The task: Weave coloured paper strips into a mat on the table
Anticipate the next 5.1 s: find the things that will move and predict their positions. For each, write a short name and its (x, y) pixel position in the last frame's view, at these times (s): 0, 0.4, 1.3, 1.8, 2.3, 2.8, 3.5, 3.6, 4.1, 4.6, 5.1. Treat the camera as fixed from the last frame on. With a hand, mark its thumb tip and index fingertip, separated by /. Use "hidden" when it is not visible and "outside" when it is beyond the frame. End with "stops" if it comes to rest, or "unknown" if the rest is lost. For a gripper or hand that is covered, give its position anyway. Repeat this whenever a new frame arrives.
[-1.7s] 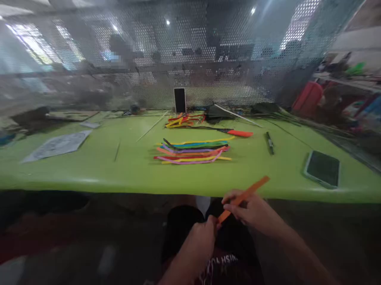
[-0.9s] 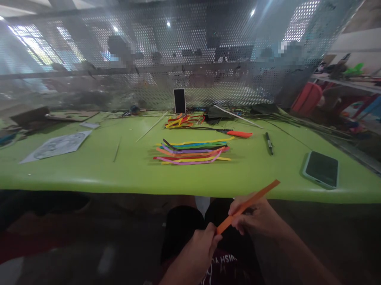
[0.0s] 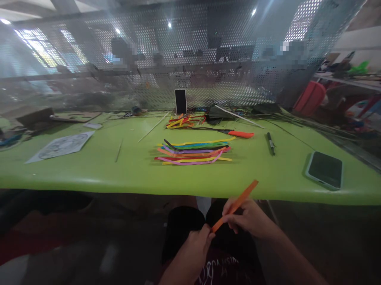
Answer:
long orange paper strip: (236, 205) (233, 212) (229, 218) (228, 218) (227, 224) (232, 227) (230, 228) (230, 229) (230, 226) (228, 226) (232, 226)
left hand: (210, 232)/(212, 237) (214, 239)/(215, 244) (225, 240)/(231, 244) unknown
right hand: (219, 218)/(226, 217) (227, 218)/(229, 216) (219, 232)/(223, 230) (223, 228)/(222, 224) (219, 239)/(220, 238) (223, 251)/(220, 244) (225, 233)/(232, 239) (225, 235)/(231, 240) (228, 225)/(231, 236) (225, 228)/(231, 236) (230, 227)/(236, 234)

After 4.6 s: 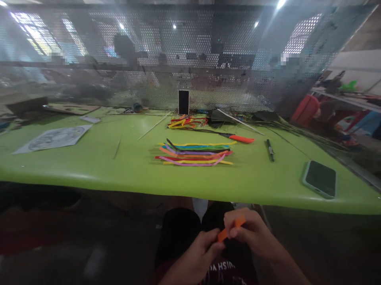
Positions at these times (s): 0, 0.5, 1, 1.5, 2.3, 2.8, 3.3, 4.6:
long orange paper strip: (230, 230) (232, 230) (234, 227) (232, 227) (224, 215) (229, 212) (224, 208) (238, 216)
right hand: (227, 231)/(232, 240) (233, 230)/(237, 238) (240, 225)/(245, 238) (236, 223)/(244, 236) (214, 221)/(213, 221) (215, 218)/(218, 218) (205, 223)/(209, 221) (219, 236)/(223, 232)

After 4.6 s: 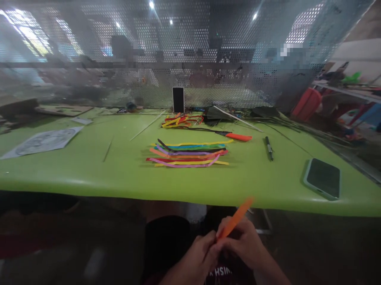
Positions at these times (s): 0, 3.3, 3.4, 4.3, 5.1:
long orange paper strip: (234, 221) (238, 217) (233, 218) (234, 205) (190, 212)
right hand: (213, 244)/(218, 239) (211, 251)/(211, 245) (211, 253)/(211, 247) (207, 228)/(206, 233) (175, 187)/(182, 206)

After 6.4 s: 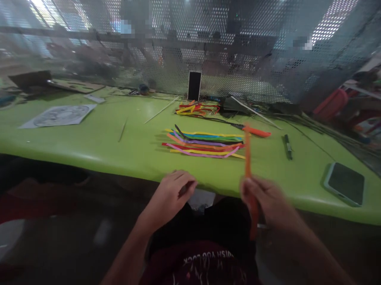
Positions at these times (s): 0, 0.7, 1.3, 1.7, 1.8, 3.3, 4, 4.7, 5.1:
long orange paper strip: (249, 184) (253, 156) (241, 161) (241, 167) (241, 168) (259, 169) (273, 175) stops
pink paper strip: (204, 155) (204, 155) (199, 154) (198, 156) (198, 157) (200, 160) (200, 161) stops
yellow paper strip: (207, 153) (207, 153) (207, 153) (207, 153) (207, 153) (205, 154) (205, 155) (203, 158) (200, 160)
left hand: (194, 182)/(195, 187) (219, 168)/(224, 162) (221, 173)/(227, 159) (222, 176)/(226, 162) (222, 175)/(227, 163) (220, 174)/(224, 160) (216, 185)/(209, 161) (223, 181)/(213, 156) (224, 184)/(212, 157)
right hand: (240, 178)/(241, 194) (254, 162)/(252, 160) (245, 171)/(242, 169) (246, 177)/(242, 176) (244, 178)/(240, 176) (262, 174)/(258, 169) (256, 110)/(254, 106) (214, 147)/(211, 148) (214, 149)/(210, 152)

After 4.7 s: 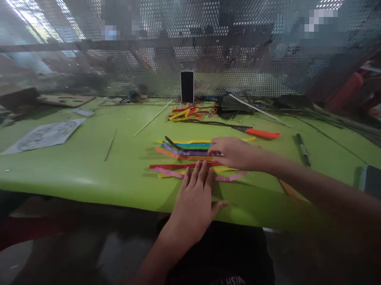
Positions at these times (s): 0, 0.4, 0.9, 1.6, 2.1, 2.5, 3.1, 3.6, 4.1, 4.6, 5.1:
pink paper strip: (199, 178) (196, 180) (193, 182) (199, 181) (197, 183) (196, 185) (196, 185) (196, 185) (196, 185) (198, 186) (196, 189)
left hand: (228, 199)/(213, 168) (229, 203)/(212, 170) (234, 216)/(212, 181) (228, 187)/(212, 161) (229, 194)/(214, 164) (229, 198)/(215, 167) (232, 203)/(215, 168) (231, 203)/(217, 169) (238, 223)/(221, 184) (236, 222)/(224, 188) (233, 221)/(224, 191)

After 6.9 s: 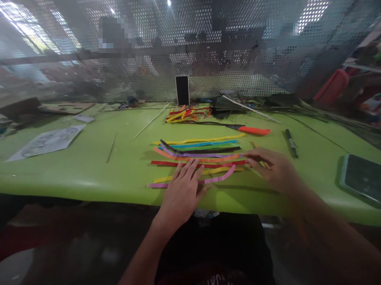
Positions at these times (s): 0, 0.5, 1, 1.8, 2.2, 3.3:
left hand: (210, 184)/(204, 166) (211, 185)/(205, 166) (210, 189)/(211, 177) (207, 188)/(212, 177) (206, 183)/(211, 179) (197, 189)/(201, 182)
right hand: (248, 159)/(242, 156) (248, 158)/(242, 158) (252, 171)/(241, 168) (257, 170)/(246, 166) (222, 146)/(220, 152) (209, 189)/(205, 190)

